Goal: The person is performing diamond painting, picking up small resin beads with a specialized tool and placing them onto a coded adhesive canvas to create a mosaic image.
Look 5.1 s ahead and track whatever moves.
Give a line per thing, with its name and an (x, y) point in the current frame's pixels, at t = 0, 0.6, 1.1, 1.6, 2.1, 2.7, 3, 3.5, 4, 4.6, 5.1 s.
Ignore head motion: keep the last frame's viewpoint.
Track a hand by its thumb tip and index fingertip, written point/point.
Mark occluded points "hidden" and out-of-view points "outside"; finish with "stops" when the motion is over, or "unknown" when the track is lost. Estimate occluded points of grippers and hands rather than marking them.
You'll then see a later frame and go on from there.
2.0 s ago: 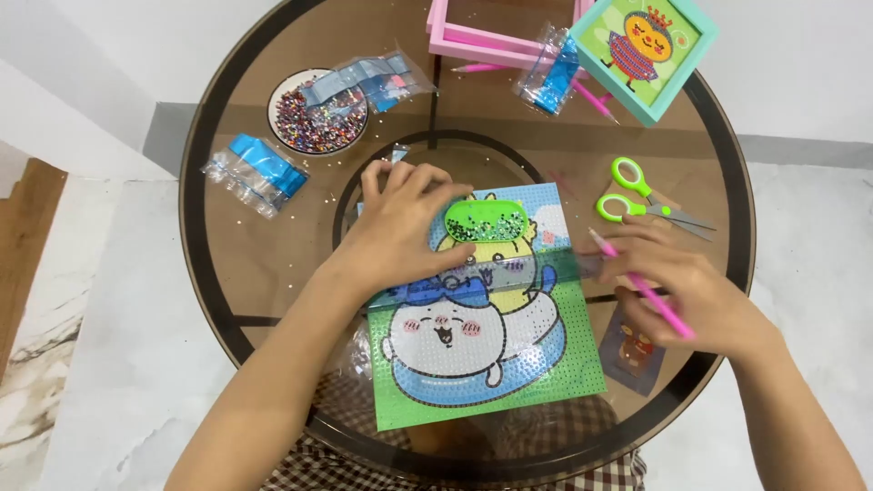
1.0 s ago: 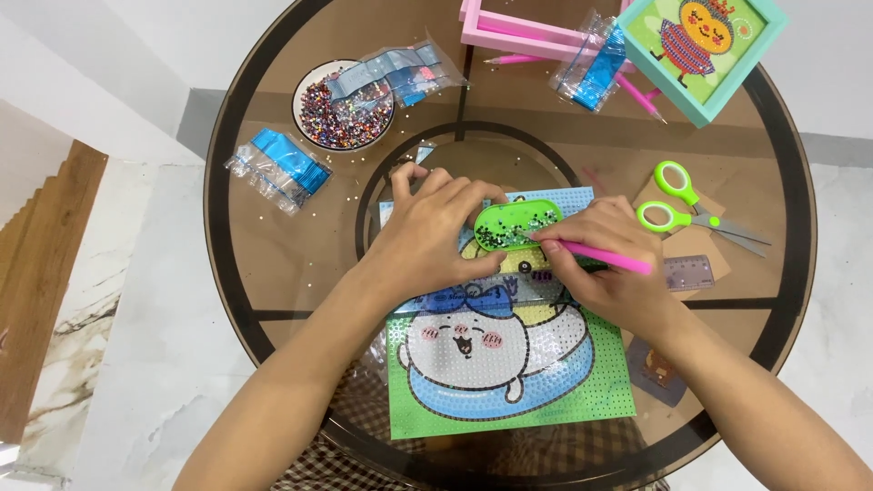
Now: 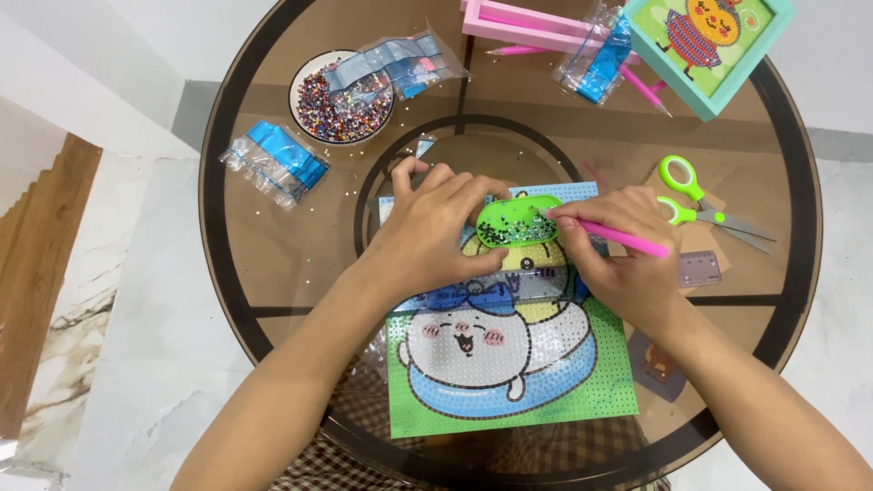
pink diamond painting pen: (607, 233) (608, 234) (643, 232) (619, 229) (612, 230) (611, 236) (604, 247) (592, 247) (595, 245) (771, 335) (718, 370)
right hand: (563, 214)/(553, 214) (563, 217)/(553, 217) (590, 214)/(581, 228) (571, 214)/(566, 229) (564, 218)/(561, 228) (561, 225)/(554, 235) (551, 236)/(543, 242) (544, 237)/(538, 237) (544, 235)/(541, 241) (718, 332)/(673, 327) (669, 353)/(652, 355)

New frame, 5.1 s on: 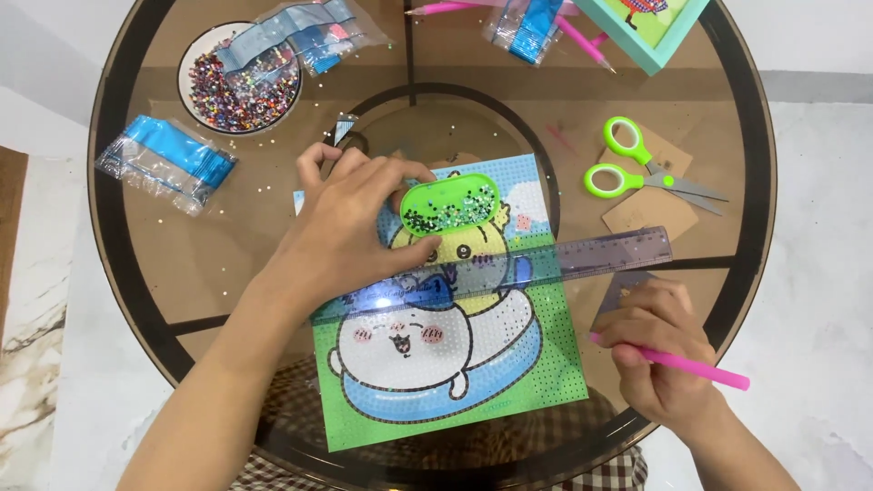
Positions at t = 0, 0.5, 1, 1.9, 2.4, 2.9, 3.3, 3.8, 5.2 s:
pink diamond painting pen: (670, 360) (661, 359) (656, 287) (638, 318) (603, 272) (565, 220) (531, 174) (548, 177) (532, 187)
green bead tray: (449, 203) (454, 202) (442, 206) (433, 221) (433, 221) (433, 221) (438, 211) stops
transparent purple ruler: (488, 274) (488, 274) (483, 277) (478, 310) (479, 291) stops
left hand: (439, 244)/(428, 188) (442, 244)/(430, 187) (431, 247)/(415, 184) (445, 277)/(417, 127) (423, 245)/(399, 126) (424, 252)/(420, 153) (427, 249)/(426, 183) (428, 255)/(421, 187) (425, 258)/(418, 188)
right hand: (618, 346)/(604, 345) (606, 343)/(598, 341) (607, 297)/(619, 290) (610, 336)/(586, 316) unknown

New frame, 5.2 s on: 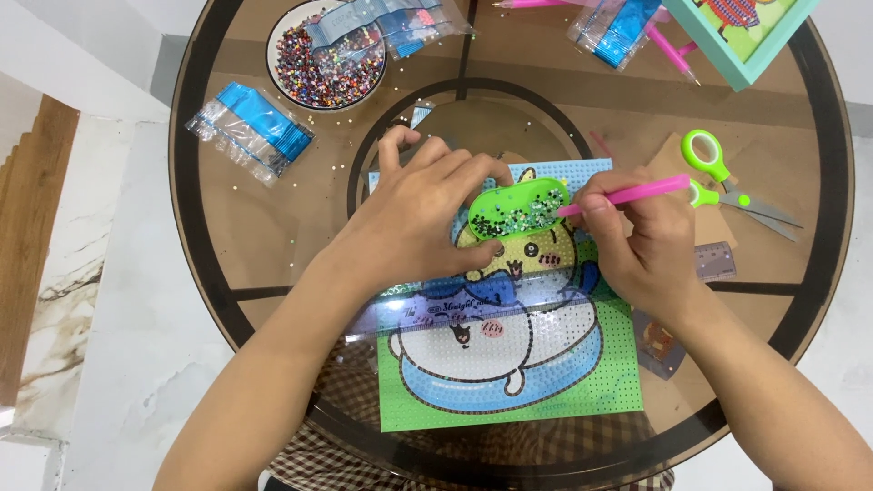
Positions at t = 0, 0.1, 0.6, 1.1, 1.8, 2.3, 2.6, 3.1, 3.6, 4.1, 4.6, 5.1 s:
pink diamond painting pen: (623, 195) (628, 195) (636, 187) (628, 196) (625, 196) (622, 198) (618, 201) (621, 201) (617, 208) (614, 215) (639, 179) (773, 293)
right hand: (592, 193)/(575, 202) (595, 192)/(578, 200) (607, 184)/(589, 198) (597, 193)/(581, 199) (594, 193)/(578, 199) (590, 196)/(573, 203) (587, 197)/(565, 207) (588, 199)/(566, 208) (585, 207)/(567, 211) (581, 213)/(562, 216) (611, 178)/(593, 194) (770, 287)/(735, 298)

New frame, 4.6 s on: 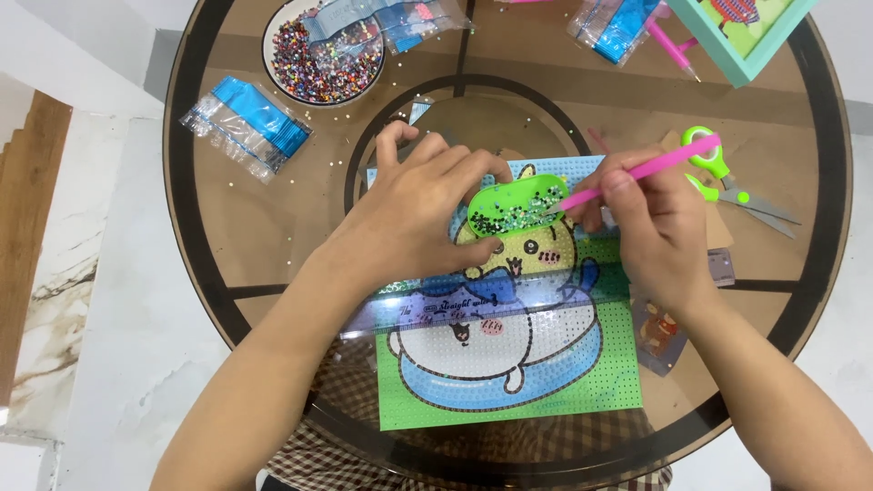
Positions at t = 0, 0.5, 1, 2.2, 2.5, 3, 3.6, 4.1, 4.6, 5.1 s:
pink diamond painting pen: (638, 172) (772, 285) (742, 386) (717, 398) (732, 397) (716, 395) (710, 396) (712, 392) (723, 385) (715, 386)
right hand: (610, 170)/(592, 187) (769, 279)/(734, 290) (719, 377)/(691, 368) (683, 378)/(664, 373) (704, 384)/(684, 372) (682, 380)/(664, 370) (675, 383)/(652, 371) (681, 380)/(654, 370) (690, 373)/(668, 367) (684, 378)/(656, 371)

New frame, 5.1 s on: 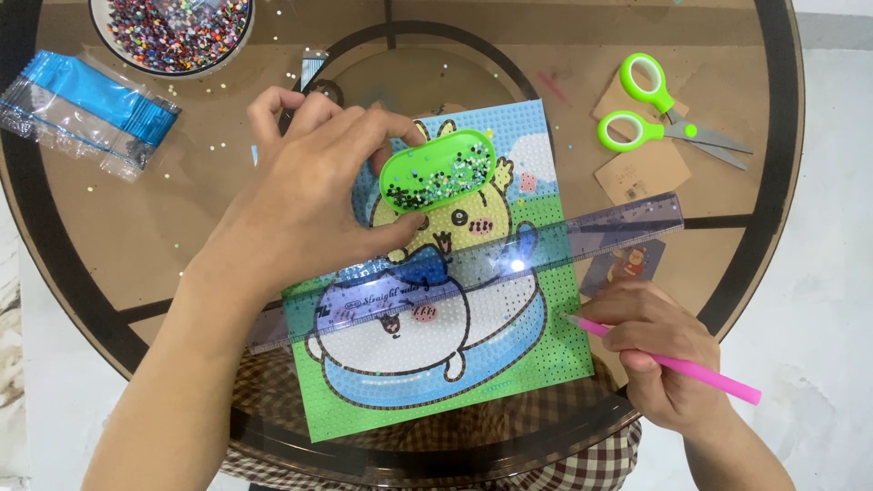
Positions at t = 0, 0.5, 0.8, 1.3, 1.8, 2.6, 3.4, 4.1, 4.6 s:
pink diamond painting pen: (664, 359) (657, 365) (652, 370) (655, 361) (649, 373) (646, 357) (700, 345) (623, 300) (637, 275)
green bead tray: (436, 170) (436, 171) (437, 171) (436, 169) (436, 171) (435, 172) (425, 182) (429, 166) (416, 123)
cartoon diamond painting canvas: (426, 266) (426, 266) (426, 266) (426, 266) (426, 266) (426, 266) (426, 266) (431, 260) (421, 222)
left hand: (420, 224)/(414, 149) (422, 225)/(413, 149) (420, 226)/(412, 150) (424, 222)/(412, 150) (421, 223)/(412, 151) (421, 223)/(413, 150) (407, 232)/(402, 159) (405, 218)/(406, 137) (392, 180)/(394, 94)
right hand: (631, 355)/(605, 346) (622, 357)/(595, 345) (617, 359)/(591, 346) (620, 354)/(592, 345) (611, 363)/(588, 345) (606, 344)/(592, 340) (604, 324)/(609, 314) (552, 267)/(567, 276) (549, 229)/(580, 247)

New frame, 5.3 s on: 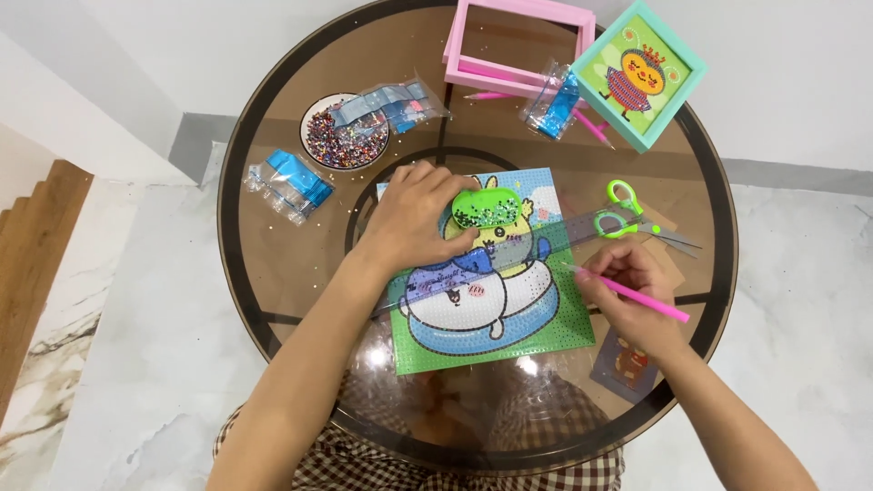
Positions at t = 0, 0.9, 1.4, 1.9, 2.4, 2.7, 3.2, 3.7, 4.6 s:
right hand: (577, 277)/(589, 276) (581, 293)/(571, 297) (572, 291)/(561, 296) (580, 286)/(565, 296) (567, 290)/(556, 294) (569, 287)/(555, 291) (565, 292)/(552, 295) (570, 290)/(556, 292) (573, 290)/(557, 295)

